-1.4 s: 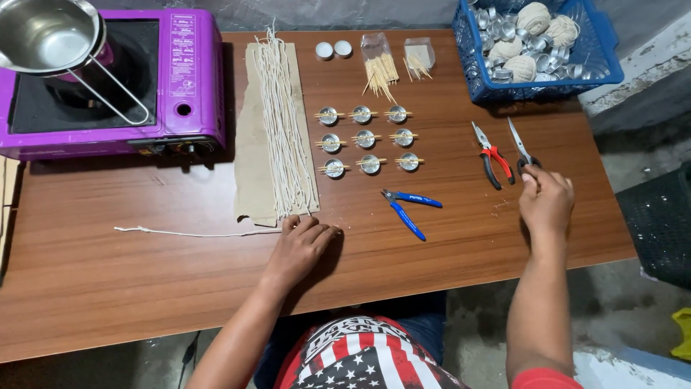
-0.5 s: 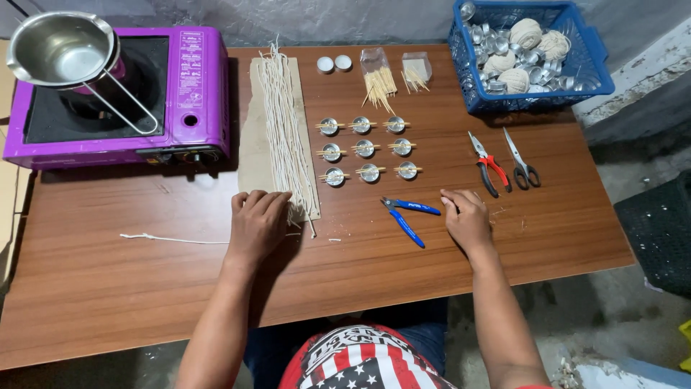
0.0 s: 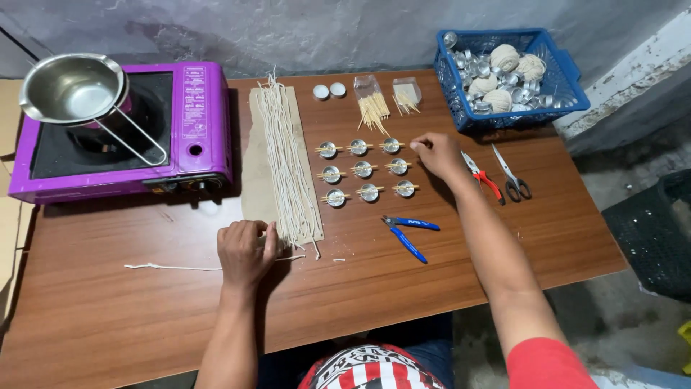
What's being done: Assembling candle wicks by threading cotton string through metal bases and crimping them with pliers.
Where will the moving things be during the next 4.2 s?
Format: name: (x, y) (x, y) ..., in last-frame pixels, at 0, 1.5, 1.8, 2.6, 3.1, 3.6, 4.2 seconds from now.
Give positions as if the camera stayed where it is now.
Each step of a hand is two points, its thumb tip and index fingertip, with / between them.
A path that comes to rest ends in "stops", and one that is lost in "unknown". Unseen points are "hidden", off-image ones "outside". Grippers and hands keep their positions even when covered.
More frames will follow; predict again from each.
pair of wooden toothpicks: hidden hidden hidden (384, 120) (384, 120) (345, 224) (337, 243)
left hand: (272, 224)/(265, 230) (262, 218)/(255, 221) (263, 219)/(256, 222) (263, 218)/(256, 222) (265, 220)/(259, 222) (342, 228)/(337, 218) (338, 244)/(324, 228)
right hand: (415, 146)/(413, 141) (392, 121)/(389, 123) (394, 120)/(392, 121) (387, 123)/(384, 122) (387, 120)/(385, 118) (354, 230)/(351, 222) (349, 254)/(345, 242)

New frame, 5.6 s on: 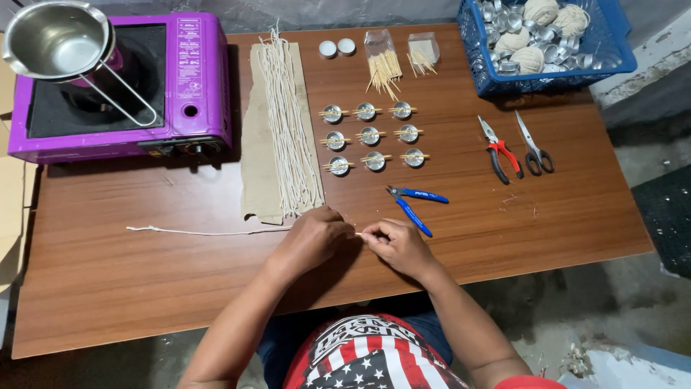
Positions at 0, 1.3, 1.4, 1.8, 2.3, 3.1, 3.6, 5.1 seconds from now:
pair of wooden toothpicks: (358, 233) (334, 205) (334, 207) (347, 218) (352, 224) (351, 224) (352, 242) (349, 250)
left hand: (347, 236)/(351, 235) (327, 210)/(325, 207) (330, 212)/(328, 210) (342, 229)/(343, 226) (346, 229)/(346, 227) (346, 227)/(345, 225) (343, 244)/(341, 244) (348, 255)/(340, 253)
right hand: (364, 235)/(362, 233) (467, 186)/(464, 182) (460, 194)/(453, 191) (372, 223)/(365, 218) (362, 222)/(361, 219) (351, 235)/(348, 228) (357, 238)/(352, 235) (352, 247)/(357, 250)

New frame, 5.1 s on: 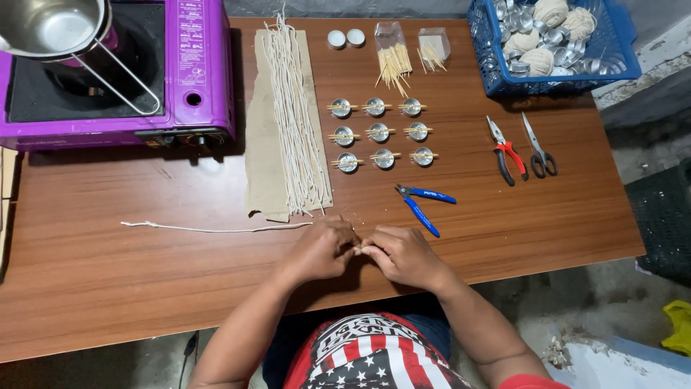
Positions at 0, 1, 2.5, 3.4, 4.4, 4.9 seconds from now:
pair of wooden toothpicks: (360, 250) (369, 260) (370, 236) (370, 248) (374, 240) (367, 252)
left hand: (357, 254)/(349, 252) (361, 263)/(359, 264) (366, 246)/(365, 248) (363, 253)/(363, 254) (371, 245)/(373, 239) (368, 248)/(360, 245)
right hand: (364, 247)/(368, 249) (369, 251)/(372, 252) (370, 247)/(371, 243) (372, 248)/(378, 249) (383, 234)/(378, 232) (379, 240)/(375, 238)

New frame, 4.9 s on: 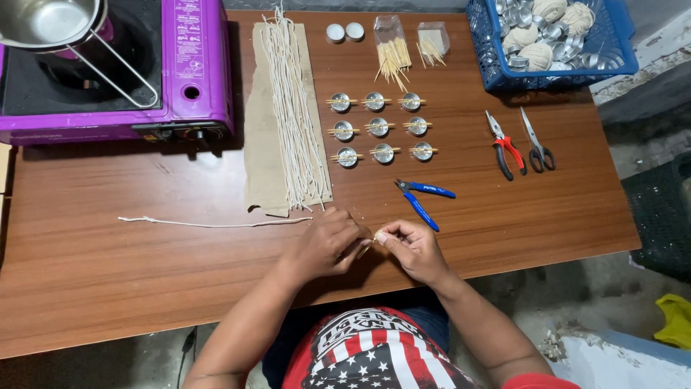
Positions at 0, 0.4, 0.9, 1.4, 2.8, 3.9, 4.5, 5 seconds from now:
blue-handled wire cutters: (417, 196) (417, 196) (417, 196) (417, 196) (422, 193) (383, 244) (385, 242) (444, 197)
pair of wooden toothpicks: (368, 246) (372, 244) (381, 232) (379, 230) (365, 212) stops
left hand: (369, 242)/(361, 239) (368, 249)/(371, 251) (377, 238)/(376, 225) (377, 237)/(378, 231) (366, 223)/(362, 213) (366, 224)/(365, 214) (362, 221)/(361, 214) (361, 219)/(362, 214)
right hand: (380, 235)/(376, 233) (377, 237)/(375, 236) (389, 226)/(388, 229) (382, 227)/(380, 227) (424, 215)/(436, 180) (394, 246)/(375, 247) (392, 246)/(380, 252) (444, 216)/(455, 192)

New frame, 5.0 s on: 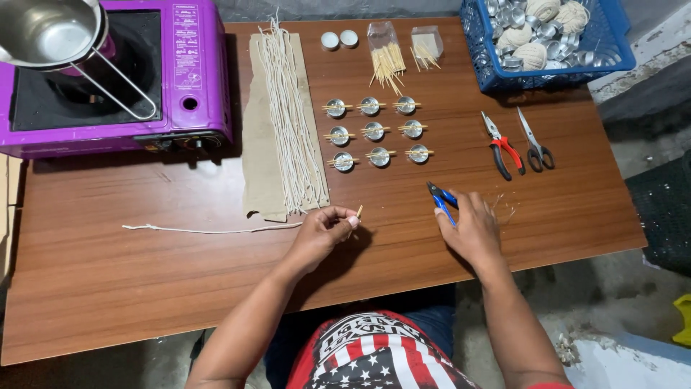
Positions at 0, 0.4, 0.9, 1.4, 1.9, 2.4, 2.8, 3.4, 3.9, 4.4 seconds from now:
pair of wooden toothpicks: (358, 214) (359, 218) (367, 227) (365, 234) (365, 226) (365, 228) (364, 227) (364, 229) (367, 229) (353, 203)
left hand: (357, 222)/(358, 217) (358, 225)/(360, 221) (360, 233)/(364, 232) (359, 237)/(359, 234) (353, 233)/(351, 231) (343, 237)/(348, 235) (344, 236)/(351, 232) (353, 235)/(355, 233) (356, 235)/(358, 232) (344, 213)/(348, 206)
right hand: (441, 217)/(452, 192) (431, 211)/(448, 183) (372, 228)/(367, 222) (371, 233)/(372, 233) (374, 228)/(376, 225) (372, 228)/(376, 227) (371, 226)/(377, 225) (373, 230)/(374, 226) (376, 230)/(377, 227) (501, 155)/(510, 155)

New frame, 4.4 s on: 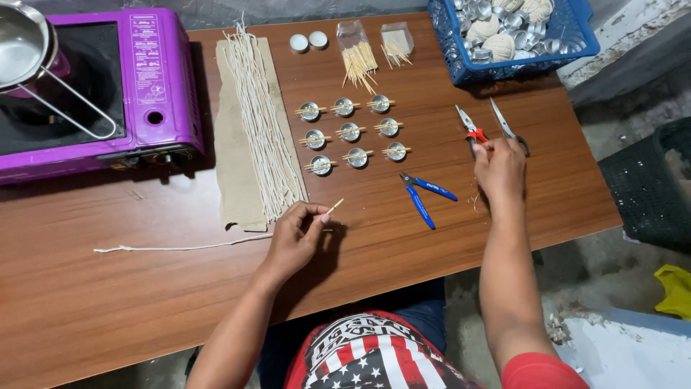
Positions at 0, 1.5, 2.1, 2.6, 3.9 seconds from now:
red and black needle-nose pliers: (475, 134) (374, 233) (371, 233) (373, 235) (376, 238)
pair of wooden toothpicks: (334, 207) (337, 224) (344, 232) (344, 233) (351, 238)
left hand: (325, 219)/(329, 212) (323, 226)/(325, 227) (327, 229)/(332, 232) (330, 230)/(333, 234) (341, 238)/(341, 239)
right hand: (477, 148)/(486, 148) (374, 253)/(385, 246) (372, 242)/(384, 243) (373, 240)/(386, 242) (379, 239)/(389, 244)

